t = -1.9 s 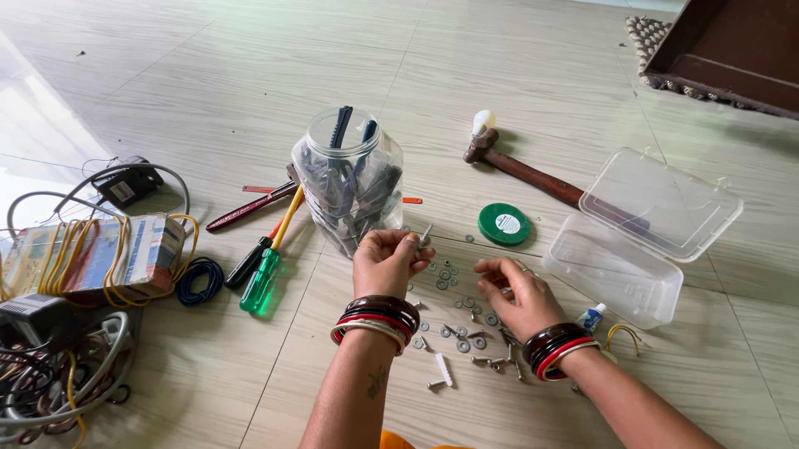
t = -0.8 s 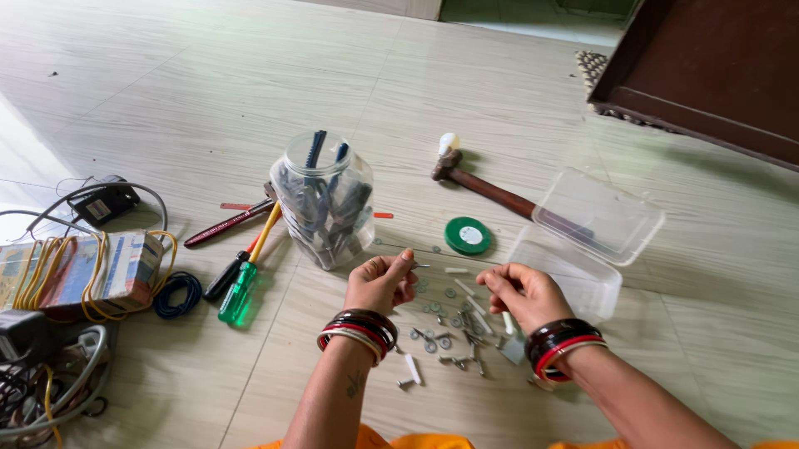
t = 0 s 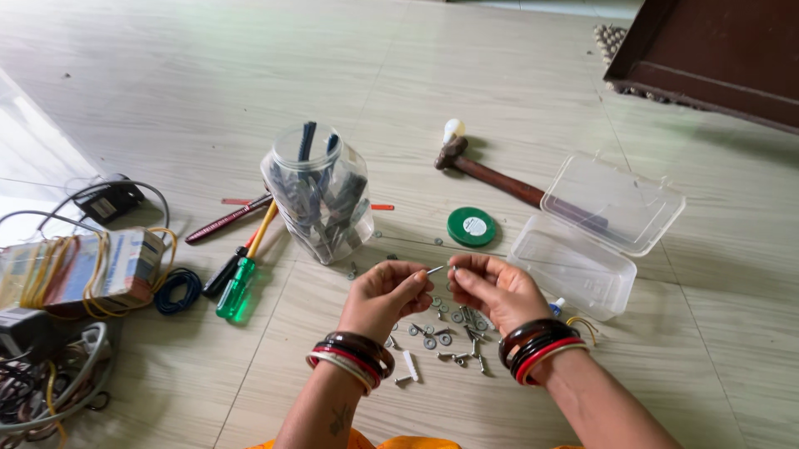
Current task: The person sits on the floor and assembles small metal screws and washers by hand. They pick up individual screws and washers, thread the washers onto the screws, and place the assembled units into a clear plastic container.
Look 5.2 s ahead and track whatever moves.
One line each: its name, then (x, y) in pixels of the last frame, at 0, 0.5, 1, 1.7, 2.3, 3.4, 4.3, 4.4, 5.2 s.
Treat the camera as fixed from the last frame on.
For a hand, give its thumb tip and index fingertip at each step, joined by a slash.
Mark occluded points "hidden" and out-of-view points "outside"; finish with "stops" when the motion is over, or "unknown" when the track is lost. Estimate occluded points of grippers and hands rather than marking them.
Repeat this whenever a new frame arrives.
small metal nut: (452, 268) (460, 261) (451, 270) (449, 279) (448, 274) (440, 282) (442, 279) (442, 279) hidden
left hand: (418, 274)/(421, 272) (436, 268)/(436, 269) (432, 271)/(434, 274) (442, 278)/(439, 286) (440, 273)/(438, 288) (434, 265)/(432, 287) (435, 264)/(433, 289) stops
right hand: (459, 270)/(450, 263) (467, 261)/(458, 256) (454, 275)/(447, 266) (455, 277)/(452, 288) (453, 268)/(449, 293) (446, 282)/(443, 279) (447, 276)/(445, 285) (446, 277)/(446, 287) (450, 268)/(450, 299)

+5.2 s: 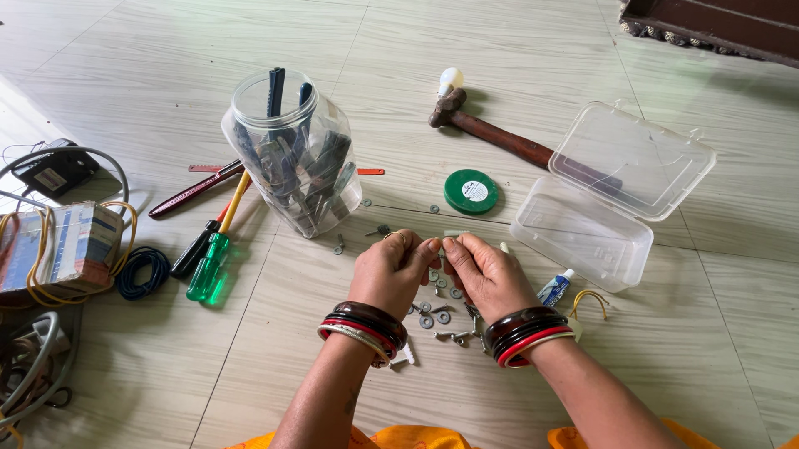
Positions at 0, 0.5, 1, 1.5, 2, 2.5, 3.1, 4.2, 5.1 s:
left hand: (436, 241)/(432, 263) (435, 238)/(430, 255) (436, 238)/(431, 259) (439, 239)/(435, 258) (434, 238)/(429, 250) (434, 240)/(430, 259) (430, 231)/(429, 251) (426, 232)/(423, 257) (422, 231)/(417, 261)
right hand: (447, 241)/(448, 272) (441, 246)/(442, 266) (446, 240)/(442, 267) (446, 240)/(434, 268) (443, 242)/(444, 269) (446, 241)/(443, 269) (440, 245)/(439, 259) (438, 245)/(439, 259) (434, 251)/(434, 258)

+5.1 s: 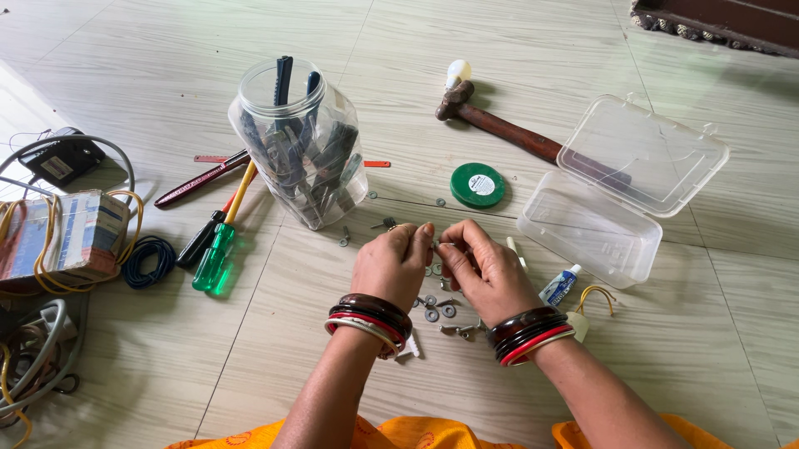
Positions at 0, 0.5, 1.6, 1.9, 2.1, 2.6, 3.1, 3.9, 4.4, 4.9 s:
small metal screw: (433, 242) (444, 239) (441, 242) (438, 246) (441, 247) (441, 249) (438, 249) (439, 258) (440, 249) (425, 236)
left hand: (428, 225)/(422, 255) (440, 229)/(437, 248) (437, 233)/(427, 252) (441, 243)/(432, 245) (440, 249)/(433, 245) (432, 244)/(429, 246) (427, 237)/(428, 243) (434, 248)/(432, 261) (432, 242)/(431, 244) (416, 235)/(413, 230)
right hand: (441, 245)/(440, 252) (448, 236)/(452, 267) (446, 246)/(441, 248) (451, 244)/(447, 249) (453, 248)/(445, 241) (453, 252)/(449, 247) (450, 251)/(447, 252) (446, 254)/(445, 254) (451, 253)/(443, 247) (474, 235)/(469, 229)

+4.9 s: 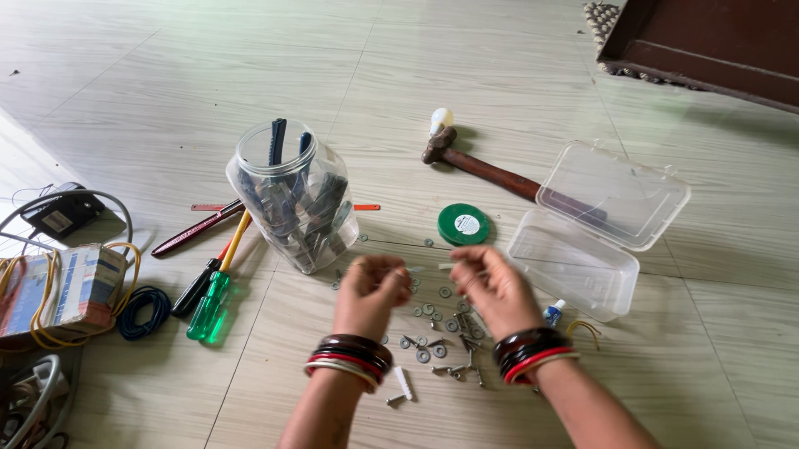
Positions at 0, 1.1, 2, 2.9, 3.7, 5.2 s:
small metal screw: (409, 269) (379, 273) (367, 259) (365, 258) (354, 245) (365, 247)
white plastic rod with collar: hidden (514, 259) (550, 276) stops
left hand: (401, 269)/(398, 264) (372, 276)/(374, 268) (371, 262)/(382, 261) (371, 264)/(379, 255) (355, 248)/(352, 245) (362, 248)/(362, 249)
right hand: (455, 268)/(450, 262) (508, 275)/(505, 258) (493, 307)/(499, 307) (467, 341)/(461, 341) (451, 373)/(462, 358) (476, 285)/(482, 277)

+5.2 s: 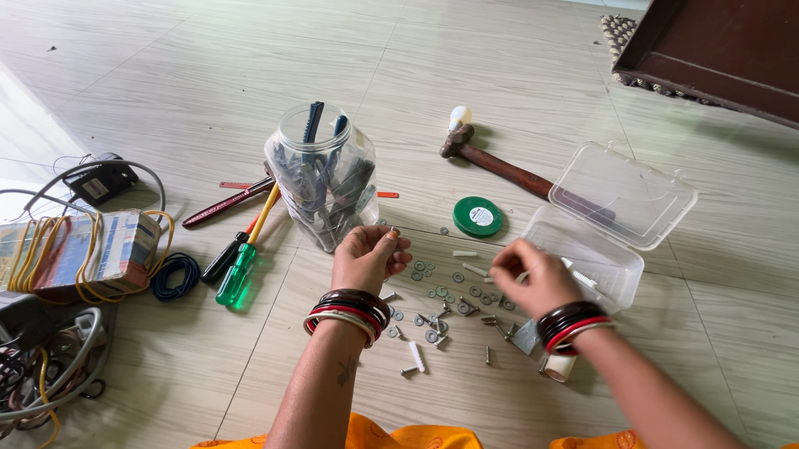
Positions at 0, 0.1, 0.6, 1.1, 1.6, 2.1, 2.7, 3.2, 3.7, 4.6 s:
small metal screw: (395, 232) (399, 232) (454, 269) (450, 270) (451, 261) (452, 266) (449, 259) (447, 262) stops
small metal nut: (494, 271) (507, 256) (460, 270) (456, 271) (459, 263) (462, 266) (458, 258) (457, 260) (452, 262) (449, 264)
left hand: (392, 232)/(391, 234) (397, 236)/(397, 234) (445, 262)/(447, 267) (443, 259)/(443, 268) (439, 257)/(444, 259) (442, 265)/(444, 271) (439, 260)/(441, 263) (438, 260)/(440, 264) (436, 258)/(438, 264) (441, 249)/(438, 267)
right hand: (494, 273)/(500, 266) (504, 259)/(507, 256) (465, 271)/(458, 269) (461, 271)/(453, 268) (466, 268)/(458, 261) (466, 260)/(463, 278) (462, 263)/(461, 268) (460, 263)/(458, 274) (457, 262)/(460, 277) (456, 259)/(454, 273)

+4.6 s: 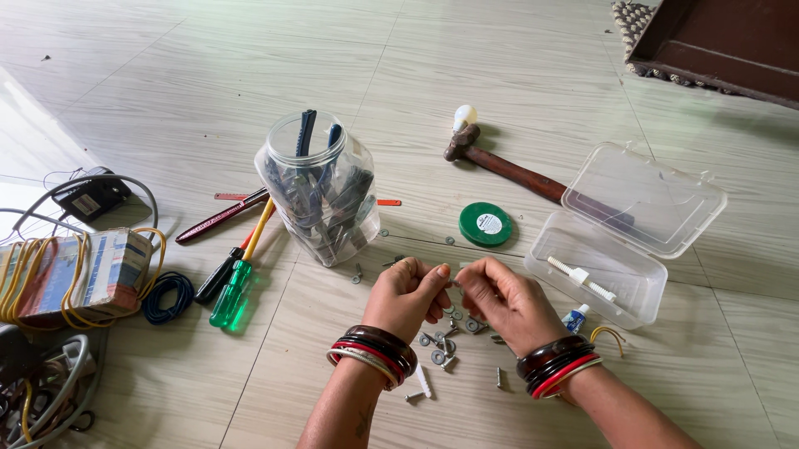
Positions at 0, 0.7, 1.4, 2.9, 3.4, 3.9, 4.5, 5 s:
left hand: (445, 266)/(442, 285) (448, 270)/(444, 288) (448, 271)/(443, 287) (454, 271)/(446, 287) (450, 268)/(439, 293) (447, 265)/(438, 294) (452, 265)/(441, 295) (455, 266)/(442, 301)

